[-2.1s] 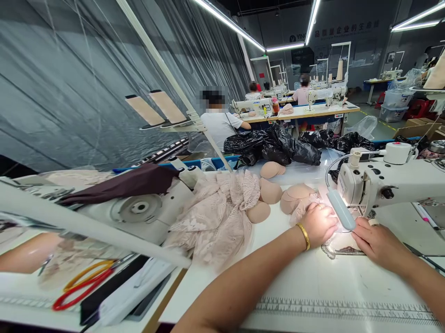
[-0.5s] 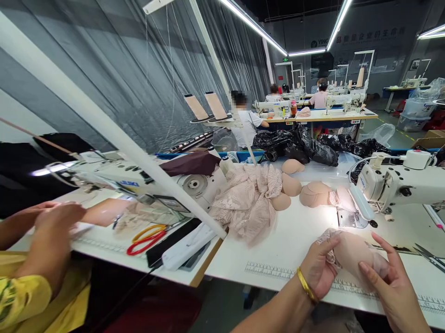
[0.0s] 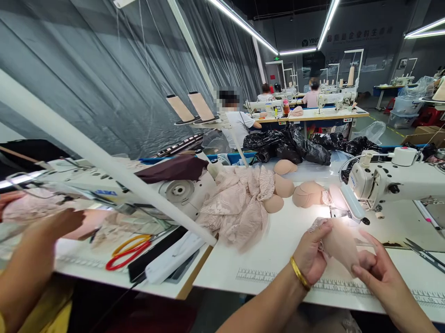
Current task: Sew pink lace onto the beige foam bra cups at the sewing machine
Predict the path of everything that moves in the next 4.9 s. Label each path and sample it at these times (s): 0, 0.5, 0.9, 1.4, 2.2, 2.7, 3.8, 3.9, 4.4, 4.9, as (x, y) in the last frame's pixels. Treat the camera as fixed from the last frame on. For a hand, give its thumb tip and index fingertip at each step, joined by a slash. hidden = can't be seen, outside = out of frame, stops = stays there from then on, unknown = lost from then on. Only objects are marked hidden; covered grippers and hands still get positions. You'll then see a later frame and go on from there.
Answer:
beige foam cup with pink lace: (339, 244) (348, 256) (350, 253) (351, 249) (348, 238) (347, 232) (347, 223) (347, 224) (349, 229) (349, 230)
left hand: (333, 226)/(333, 225) (335, 254)/(338, 258) (337, 253)/(338, 253) (334, 247)/(338, 249) (333, 231)/(334, 235) (328, 226)/(331, 231) (341, 235)/(342, 226) (343, 239)/(345, 229) (333, 234)/(344, 231) (338, 224)/(346, 226)
right hand: (362, 259)/(362, 232) (359, 228)/(350, 236) (364, 229)/(350, 233) (366, 226)/(351, 228) (363, 234)/(350, 236) (362, 238)/(355, 241) (363, 232)/(353, 219) (356, 238)/(348, 223) (367, 227)/(353, 223) (365, 227)/(351, 222)

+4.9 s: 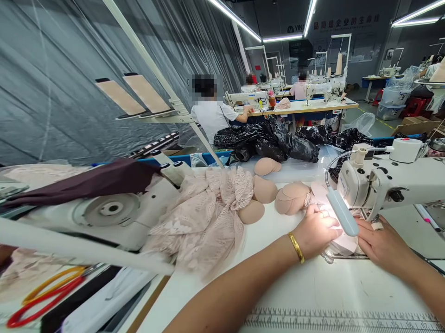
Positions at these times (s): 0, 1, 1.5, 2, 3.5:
beige foam cup with pink lace: (343, 239) (342, 236) (342, 236) (342, 233) (322, 215)
left hand: (329, 233)/(339, 235) (333, 233)/(341, 230) (332, 232)/(336, 231) (339, 245)/(335, 248) (326, 244)/(328, 246)
right hand: (361, 234)/(345, 228) (364, 227)/(359, 230) (364, 230)/(356, 231) (362, 241)/(355, 248) (359, 234)/(356, 242)

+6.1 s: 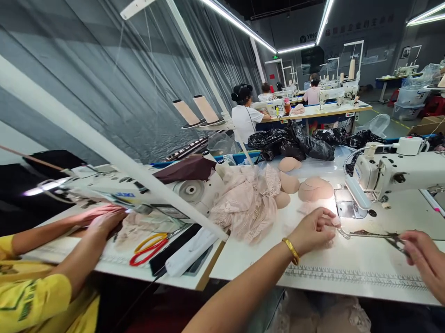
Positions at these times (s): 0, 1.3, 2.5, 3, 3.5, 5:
pink lace and mesh piece: hidden (341, 264) (338, 255) (341, 263) (354, 282) (318, 211)
beige foam bra cup: hidden hidden hidden (331, 229) (338, 275) (337, 210)
pink lace and mesh piece: (313, 227) (287, 236) (291, 234) stops
left hand: (338, 236)/(333, 218) (324, 256)/(317, 248) (290, 195)/(287, 192) (314, 226)/(312, 227) (345, 274)/(346, 243) (351, 227)/(349, 225)

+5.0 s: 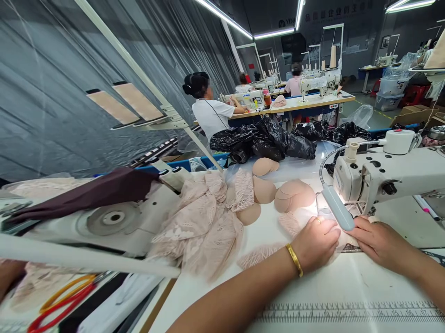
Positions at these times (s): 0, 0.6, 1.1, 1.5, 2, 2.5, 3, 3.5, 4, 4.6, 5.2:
pink lace and mesh piece: (300, 222) (327, 224) (326, 212) (312, 250) (314, 277) (312, 265) (345, 284) (348, 290) (350, 286) (348, 275) (347, 254)
beige foam bra cup: (321, 220) (332, 223) (329, 215) (319, 263) (330, 284) (332, 290) (346, 288) (342, 251) (343, 248) (338, 238) (335, 228)
right hand: (357, 237)/(347, 241) (356, 229)/(352, 237) (352, 231)/(347, 235) (330, 267)/(332, 238) (347, 289)/(350, 249) (350, 297)/(347, 253) (359, 282)/(349, 256) (357, 233)/(345, 239) (361, 229)/(349, 234) (362, 229)/(351, 234) (357, 244)/(346, 247)

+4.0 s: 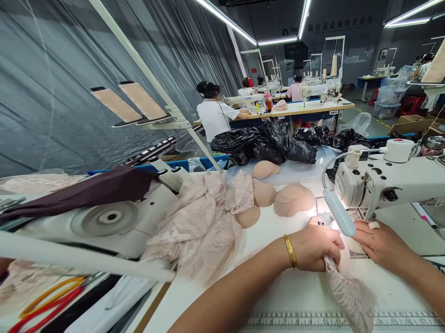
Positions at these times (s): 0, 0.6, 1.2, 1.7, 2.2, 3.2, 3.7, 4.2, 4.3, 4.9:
pink lace and mesh piece: (349, 294) (346, 282) (345, 261) (347, 246) (349, 239) (344, 240) (345, 239) (345, 239) (345, 240) (337, 231)
beige foam bra cup: (343, 254) (338, 244) (334, 234) (336, 231) (338, 229) (341, 235) (342, 234) (342, 234) (342, 234) (334, 228)
left hand: (334, 269)/(334, 272) (331, 255)/(330, 260) (326, 239)/(327, 245) (338, 236)/(335, 245) (340, 239)/(342, 241) (328, 239)/(332, 238) unknown
right hand: (361, 235)/(349, 240) (361, 235)/(350, 240) (357, 250)/(345, 253) (363, 238)/(350, 241) (366, 227)/(355, 230) (361, 234)/(344, 232) (363, 231)/(342, 225) (366, 228)/(360, 235) (365, 228)/(359, 233) (363, 243)/(351, 249)

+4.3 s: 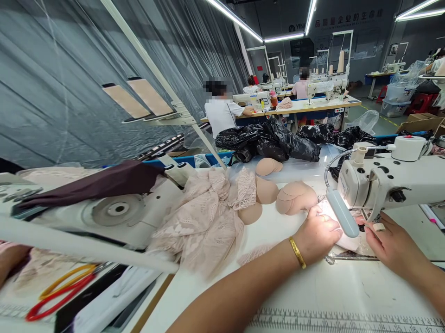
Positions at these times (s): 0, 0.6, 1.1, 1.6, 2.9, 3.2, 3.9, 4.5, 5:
pink lace and mesh piece: (348, 240) (339, 231) (329, 212) (327, 202) stops
beige foam bra cup: (345, 235) (337, 228) (328, 209) (327, 202) stops
pink lace and mesh piece: (254, 253) (254, 253) (254, 253) (254, 253) (321, 304) (324, 313) (311, 284) (317, 300) (317, 309)
beige foam bra cup: hidden hidden hidden hidden hidden hidden (301, 198) (313, 255) (317, 288)
left hand: (335, 234)/(340, 235) (340, 252)/(339, 253) (331, 231)/(337, 234) (274, 230)/(278, 224) (312, 295)/(317, 278) (317, 262)/(314, 269) (304, 187)/(304, 192) (286, 251)/(285, 253) (324, 319)/(332, 280)
right hand: (369, 229)/(363, 234) (367, 245)/(353, 250) (363, 239)/(350, 240) (363, 243)/(351, 236) (339, 291)/(334, 260) (342, 265)/(337, 268) (337, 253)/(339, 269) (352, 245)/(336, 253) (338, 298)/(321, 285)

